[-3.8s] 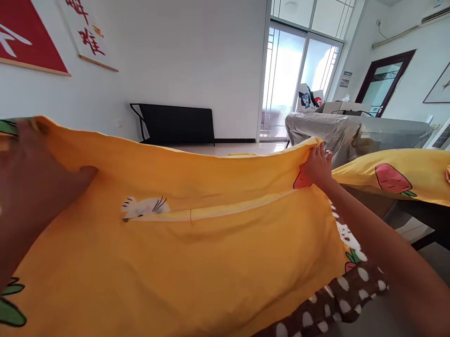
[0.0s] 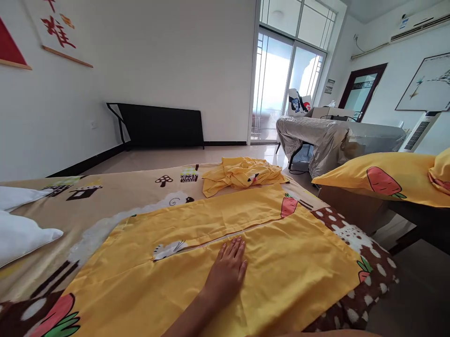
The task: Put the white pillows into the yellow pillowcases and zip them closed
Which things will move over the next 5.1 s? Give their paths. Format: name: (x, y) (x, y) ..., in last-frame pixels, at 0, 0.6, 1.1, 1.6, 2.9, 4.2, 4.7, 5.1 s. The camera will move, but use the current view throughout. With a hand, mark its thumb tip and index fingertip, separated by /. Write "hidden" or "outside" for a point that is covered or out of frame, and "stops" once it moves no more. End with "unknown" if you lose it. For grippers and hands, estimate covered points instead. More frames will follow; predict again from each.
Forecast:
left hand: (245, 260)/(246, 242) (243, 261)/(234, 240) (243, 262)/(235, 241) (278, 336)/(293, 310) outside/(296, 309) (203, 275)/(205, 254) unknown

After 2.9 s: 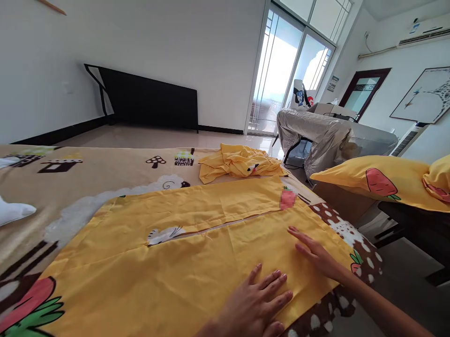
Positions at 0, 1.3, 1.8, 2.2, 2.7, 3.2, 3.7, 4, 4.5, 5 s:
left hand: (285, 330)/(297, 297) (201, 262)/(202, 241) unknown
right hand: (295, 244)/(286, 230) (282, 225)/(276, 215) (289, 226)/(285, 214) (291, 230)/(286, 218) (219, 204)/(212, 200) (277, 188)/(275, 184) (213, 196)/(209, 192) (229, 195)/(225, 190) (259, 190)/(258, 184) (242, 188)/(243, 182)

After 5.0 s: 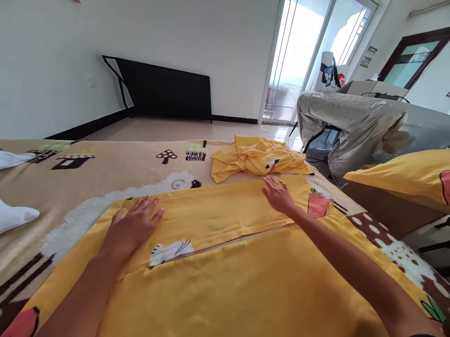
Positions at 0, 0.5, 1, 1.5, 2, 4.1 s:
left hand: (161, 209)/(160, 199) (202, 222)/(204, 208) (203, 222)/(205, 208) (221, 230)/(227, 216) (232, 239)/(237, 231) unknown
right hand: (262, 190)/(262, 181) (238, 215)/(232, 205) (287, 199)/(285, 191) (276, 202)/(271, 196) (255, 256)/(245, 245) (260, 249)/(252, 243)

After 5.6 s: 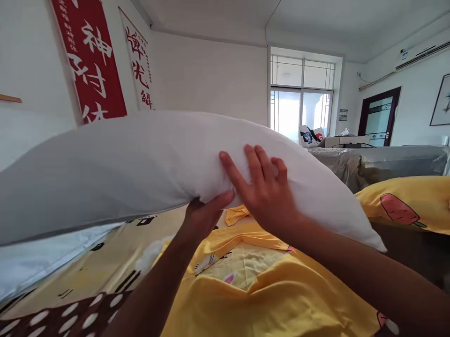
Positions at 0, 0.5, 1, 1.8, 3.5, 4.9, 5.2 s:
yellow carrot-print pillowcase: (253, 286) (253, 286) (253, 286) (253, 286) (219, 300) (210, 282) (210, 282)
white pillow: (179, 168) (283, 189) (259, 179) (227, 221) (254, 218) (268, 238) (268, 236)
left hand: (237, 189)/(230, 163) (267, 212)/(274, 203) (192, 182)/(213, 187) (223, 235)/(221, 227) (204, 250)/(210, 246) (217, 260)/(224, 253) (221, 234)/(228, 226)
right hand: (244, 186)/(225, 157) (293, 175)/(285, 166) (298, 188)/(285, 187) (255, 206)/(251, 186) (227, 267)/(216, 251) (250, 242)/(235, 234) (251, 244)/(237, 233)

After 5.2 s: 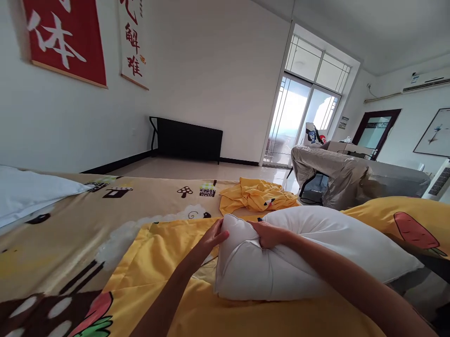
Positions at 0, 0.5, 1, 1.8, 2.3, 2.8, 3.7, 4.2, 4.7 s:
yellow carrot-print pillowcase: (211, 295) (211, 295) (211, 295) (211, 295) (211, 295) (211, 295) (211, 295) (231, 324) (198, 316)
white pillow: (313, 253) (320, 254) (320, 251) (310, 247) (309, 245) (307, 241) (317, 252) (336, 227) (317, 248)
left hand: (230, 233)/(233, 220) (244, 260)/(245, 240) (240, 257)/(241, 242) (247, 255)/(250, 246) (240, 251)/(235, 235) (240, 244)/(238, 240) (253, 260)/(241, 263) (248, 295)/(242, 289) (247, 321)/(248, 318)
right hand: (260, 246)/(241, 230) (260, 244)/(244, 224) (272, 297)/(251, 241) (266, 273)/(243, 234) (264, 261)/(239, 235) (260, 252)/(239, 231) (260, 262)/(262, 259) (311, 199)/(318, 201) (249, 246)/(242, 241)

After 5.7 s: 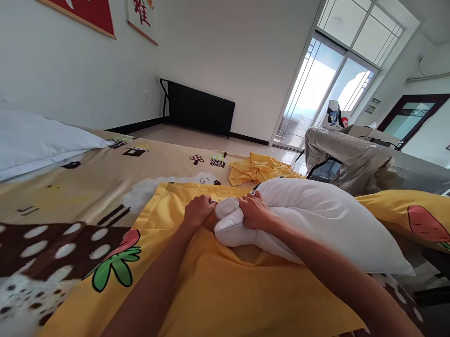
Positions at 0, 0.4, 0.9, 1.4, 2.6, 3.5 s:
yellow carrot-print pillowcase: (214, 267) (218, 270) (227, 272) (238, 273) (209, 245) (234, 291)
white pillow: (313, 225) (319, 227) (320, 226) hidden (334, 246) (350, 241)
left hand: (212, 204)/(210, 209) (226, 192)/(223, 196) unknown
right hand: (243, 217)/(239, 209) (233, 223)/(233, 214) (237, 214)/(235, 206) unknown

